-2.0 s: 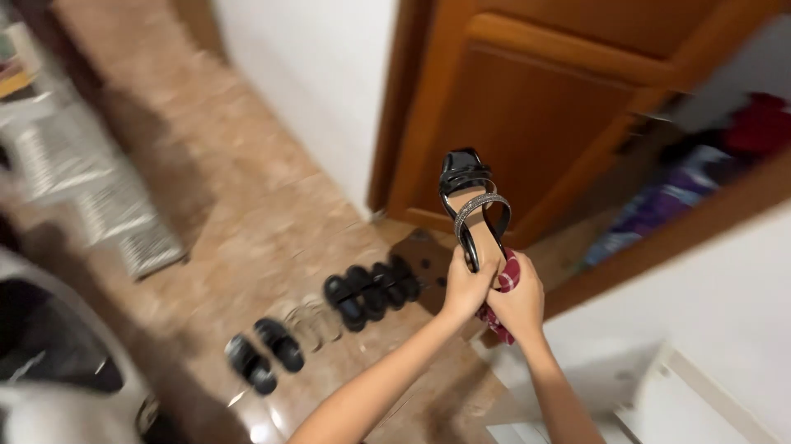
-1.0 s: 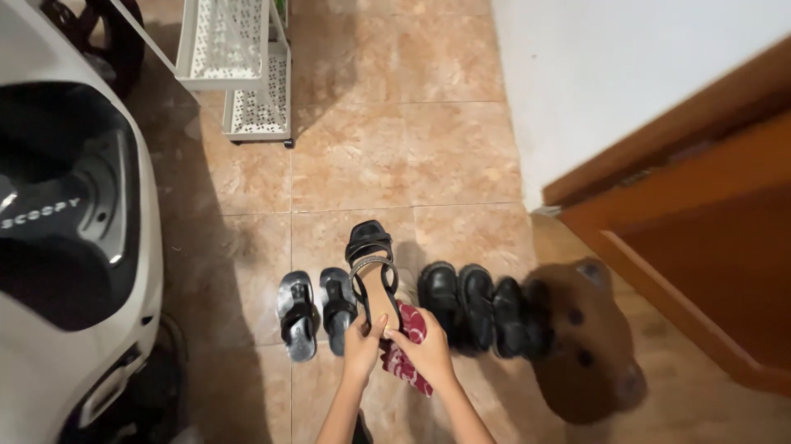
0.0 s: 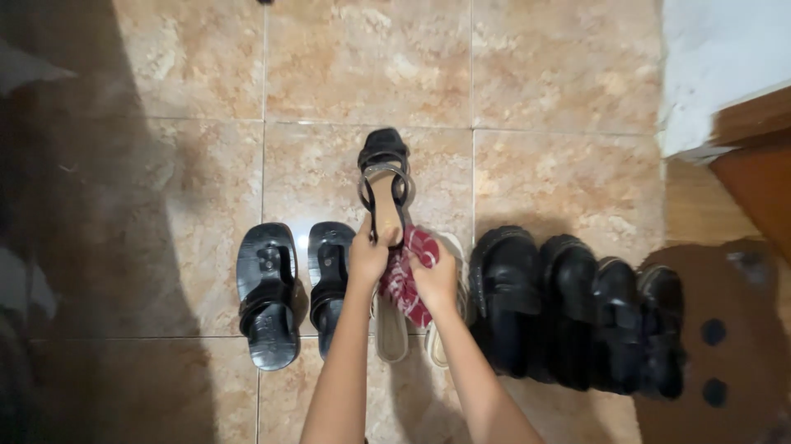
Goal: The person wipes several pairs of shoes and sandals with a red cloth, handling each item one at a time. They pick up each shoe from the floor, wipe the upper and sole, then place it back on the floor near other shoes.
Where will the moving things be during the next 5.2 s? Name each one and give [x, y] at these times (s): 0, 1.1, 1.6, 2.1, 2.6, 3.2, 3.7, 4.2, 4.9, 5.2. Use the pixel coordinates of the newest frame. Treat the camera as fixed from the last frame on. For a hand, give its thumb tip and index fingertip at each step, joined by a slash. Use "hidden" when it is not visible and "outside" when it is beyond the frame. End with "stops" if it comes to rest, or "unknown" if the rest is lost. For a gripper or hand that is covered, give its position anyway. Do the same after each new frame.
red plaid cloth: [410, 274] hidden hidden hidden hidden hidden hidden outside outside outside

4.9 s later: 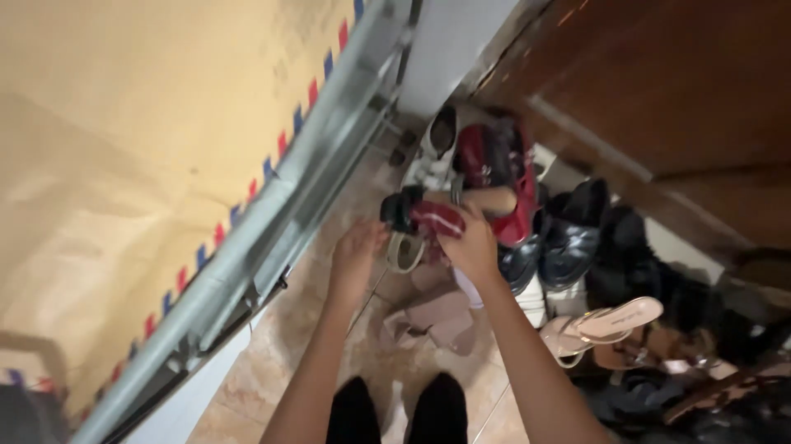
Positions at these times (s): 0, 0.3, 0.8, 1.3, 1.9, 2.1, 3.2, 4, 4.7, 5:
red plaid cloth: [438, 224] [436, 311] hidden hidden hidden hidden hidden hidden hidden hidden
black heeled sandal with rhinestone strap: [447, 205] [439, 240] [283, 98] hidden hidden hidden hidden hidden hidden hidden
right hand: [440, 232]/[444, 205] [443, 323]/[441, 277] unknown

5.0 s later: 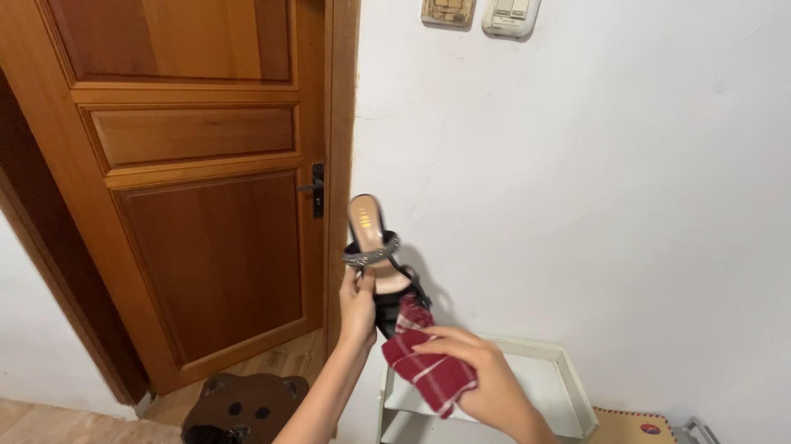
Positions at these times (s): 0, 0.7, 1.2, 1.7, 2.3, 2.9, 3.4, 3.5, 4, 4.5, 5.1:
red plaid cloth: [426, 360] [451, 338] [428, 289] [468, 273] [429, 250] [295, 267] [181, 401] [139, 437] outside outside outside
black heeled sandal with rhinestone strap: [381, 264] [365, 257] [359, 290] [363, 292] [354, 311] [243, 340] [114, 427] outside outside outside outside
left hand: [370, 266]/[370, 254] [363, 270]/[342, 253] [383, 290]/[376, 274] [382, 288]/[374, 271] [358, 334]/[353, 323] [244, 381]/[248, 373] [142, 438]/[149, 436] outside outside outside outside
right hand: [436, 366]/[423, 333] [457, 360]/[451, 319] [438, 308]/[441, 270] [465, 290]/[468, 263] [407, 254]/[405, 248] [281, 269]/[284, 264] [161, 398]/[151, 402] outside outside outside outside

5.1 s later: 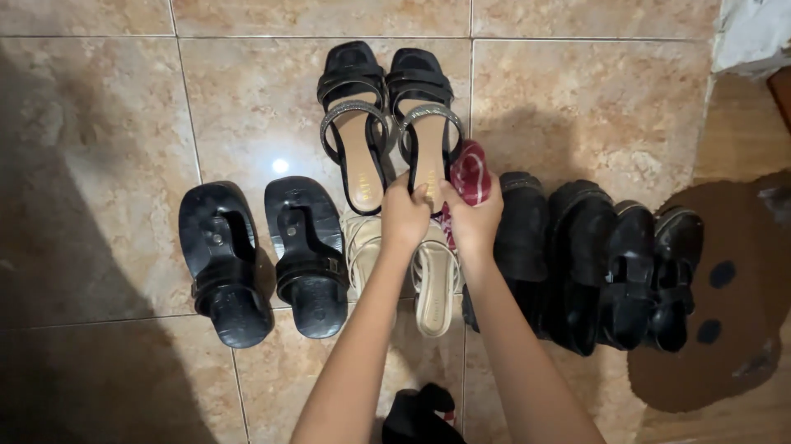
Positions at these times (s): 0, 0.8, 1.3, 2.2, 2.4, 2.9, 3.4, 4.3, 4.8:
red plaid cloth: [468, 180] [564, 251] hidden hidden hidden hidden hidden hidden outside
left hand: [423, 186]/[419, 173] [463, 215]/[447, 177] unknown
right hand: [444, 182]/[469, 169] [559, 256]/[584, 239] unknown

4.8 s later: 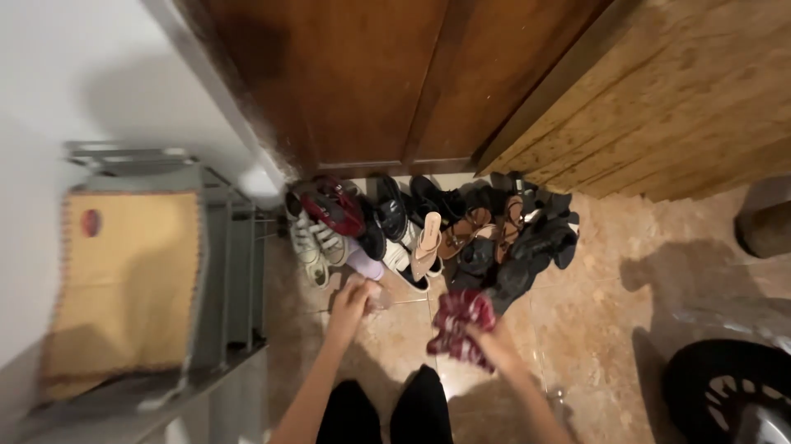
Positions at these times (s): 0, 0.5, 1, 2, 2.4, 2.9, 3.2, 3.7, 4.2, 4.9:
red plaid cloth: [462, 327] [447, 265] [437, 251] [502, 197] [530, 70] [257, 392] [317, 71] hidden hidden hidden
sparkly beige pointed heel: [426, 245] [426, 245] [456, 229] [457, 156] [374, 157] [204, 160] [92, 252] outside outside hidden
left hand: [366, 287]/[371, 287] [397, 289]/[404, 289] [410, 282]/[416, 282] [433, 200]/[459, 199] [460, 175]/[473, 122] [93, 174]/[175, 137] outside outside unknown
right hand: [466, 323]/[468, 310] [443, 269]/[453, 249] [437, 257]/[441, 242] [517, 212]/[522, 171] [592, 87]/outside [313, 393]/[144, 176] [355, 42]/[322, 5] unknown

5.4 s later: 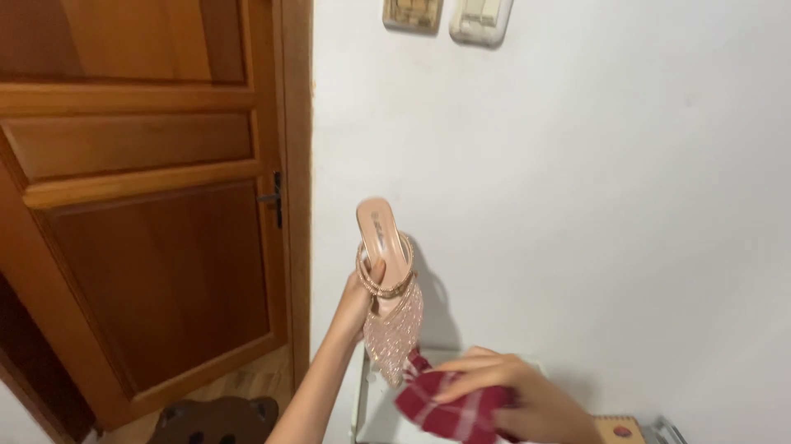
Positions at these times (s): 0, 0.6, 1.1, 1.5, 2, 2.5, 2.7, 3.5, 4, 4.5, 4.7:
red plaid cloth: [451, 402] [408, 336] [381, 296] [279, 290] [149, 429] [175, 411] [132, 439] outside outside outside outside
sparkly beige pointed heel: [388, 290] [357, 304] [292, 325] [206, 304] [101, 347] [60, 382] outside outside outside outside outside
left hand: [383, 257]/[397, 252] [379, 276]/[381, 261] [305, 297]/[324, 292] [148, 310]/[193, 309] [75, 343]/[51, 329] [92, 384]/[87, 370] [55, 437]/[58, 426] outside outside outside outside
right hand: [486, 394]/[445, 379] [390, 426]/[371, 434] [391, 256]/[368, 256] [295, 262]/[277, 259] [171, 406]/[143, 401] [174, 385]/[156, 394] [128, 409]/[91, 424] outside outside outside outside

